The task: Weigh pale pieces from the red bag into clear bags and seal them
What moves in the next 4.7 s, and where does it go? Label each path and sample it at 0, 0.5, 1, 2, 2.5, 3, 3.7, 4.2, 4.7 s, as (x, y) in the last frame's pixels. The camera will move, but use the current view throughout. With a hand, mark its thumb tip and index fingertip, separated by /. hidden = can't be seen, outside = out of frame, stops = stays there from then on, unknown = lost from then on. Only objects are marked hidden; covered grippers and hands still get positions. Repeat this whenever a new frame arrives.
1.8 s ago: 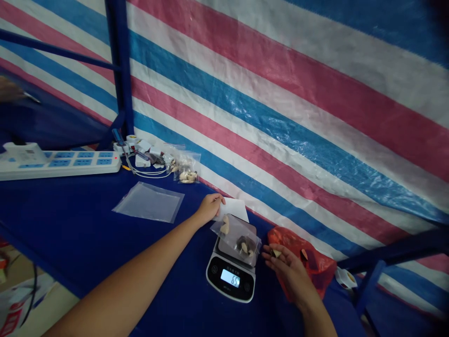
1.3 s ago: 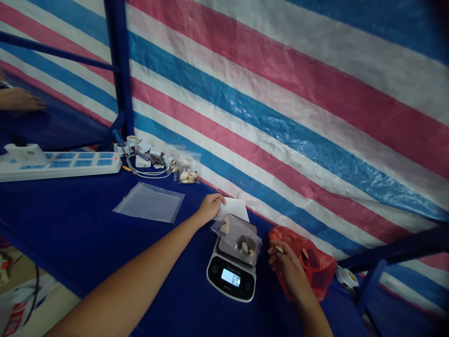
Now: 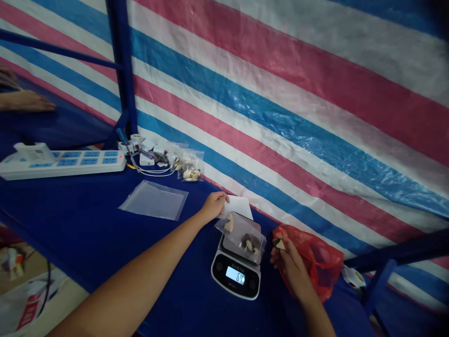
pale wedge-shaped piece: (281, 244) (279, 244) (279, 244) (273, 252) (251, 233) stops
left hand: (224, 198)/(229, 202) (225, 198)/(229, 203) (225, 199)/(229, 203) (225, 201)/(230, 203) (232, 207)/(234, 207) (232, 196)/(230, 199) stops
right hand: (278, 246)/(276, 238) (276, 246)/(274, 238) (276, 246)/(274, 237) (275, 255)/(275, 256) (260, 245)/(258, 243) (312, 265)/(309, 269) (300, 253)/(301, 246) (300, 247)/(312, 250) (298, 247)/(299, 242)

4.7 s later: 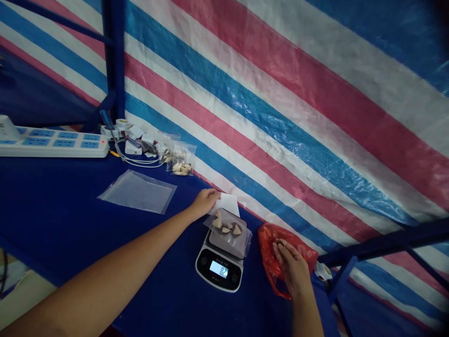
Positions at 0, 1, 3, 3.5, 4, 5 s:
small pale piece: (278, 242) (269, 244) (265, 243) (264, 243) (259, 244) hidden
right hand: (279, 244)/(280, 240) (269, 245)/(273, 244) (265, 240)/(262, 243) (264, 240)/(261, 244) (257, 240)/(256, 251) unknown

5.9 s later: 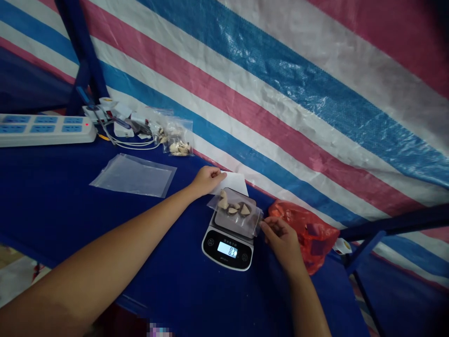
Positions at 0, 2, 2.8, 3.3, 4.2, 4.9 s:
clear zip bag: (235, 211) (244, 216) (196, 155) (193, 153) stops
clear zip bag: hidden hidden hidden (140, 178) (213, 164) (219, 170)
left hand: (227, 174)/(217, 182) (248, 199)/(258, 195) (195, 141)/(195, 138) (115, 174)/(105, 172) (203, 155)/(199, 155) (210, 157)/(207, 159)

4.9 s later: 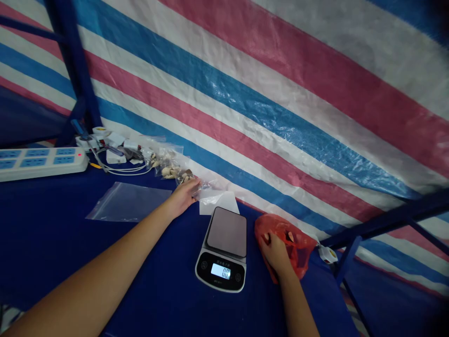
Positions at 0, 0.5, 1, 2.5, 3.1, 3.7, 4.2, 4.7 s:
clear zip bag: (210, 191) (208, 191) (209, 190) (211, 191) (224, 203) (240, 225) (245, 218) (246, 218)
handful of pale pieces: hidden hidden hidden (292, 241) (277, 247) (244, 234) (244, 230) hidden
left hand: (201, 180)/(199, 181) (200, 180)/(198, 181) (197, 178)/(196, 179) (199, 181)/(198, 181) (218, 208)/(219, 212) (230, 229)/(237, 225) (231, 234)/(248, 227) (240, 239)/(253, 232)
right hand: (263, 236)/(263, 240) (274, 231)/(271, 236) (286, 230)/(285, 236) (291, 234)/(292, 232) (273, 250)/(269, 246) (249, 247)/(245, 229) (253, 241)/(246, 226) (250, 241)/(244, 229)

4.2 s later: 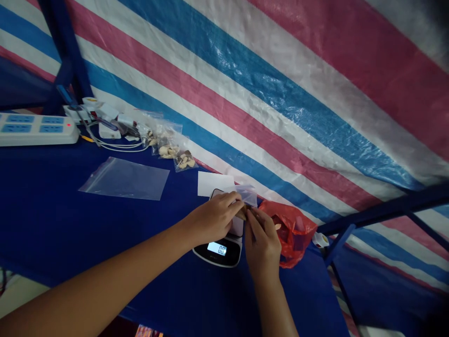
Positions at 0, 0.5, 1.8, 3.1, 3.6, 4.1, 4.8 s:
clear zip bag: (243, 201) (244, 202) (204, 170) (233, 198) (234, 216) stops
handful of pale pieces: (242, 213) hidden hidden (222, 186) (230, 203) stops
left hand: (229, 215)/(247, 209) (238, 219)/(251, 213) (204, 163)/(203, 162) (242, 225)/(251, 221) (219, 173)/(215, 178) (221, 180)/(213, 187) (220, 177)/(212, 186)
right hand: (250, 222)/(244, 208) (247, 222)/(243, 210) (246, 218)/(243, 223) (261, 212)/(257, 213) (263, 211)/(255, 219) (282, 234)/(285, 245) (267, 219)/(267, 216)

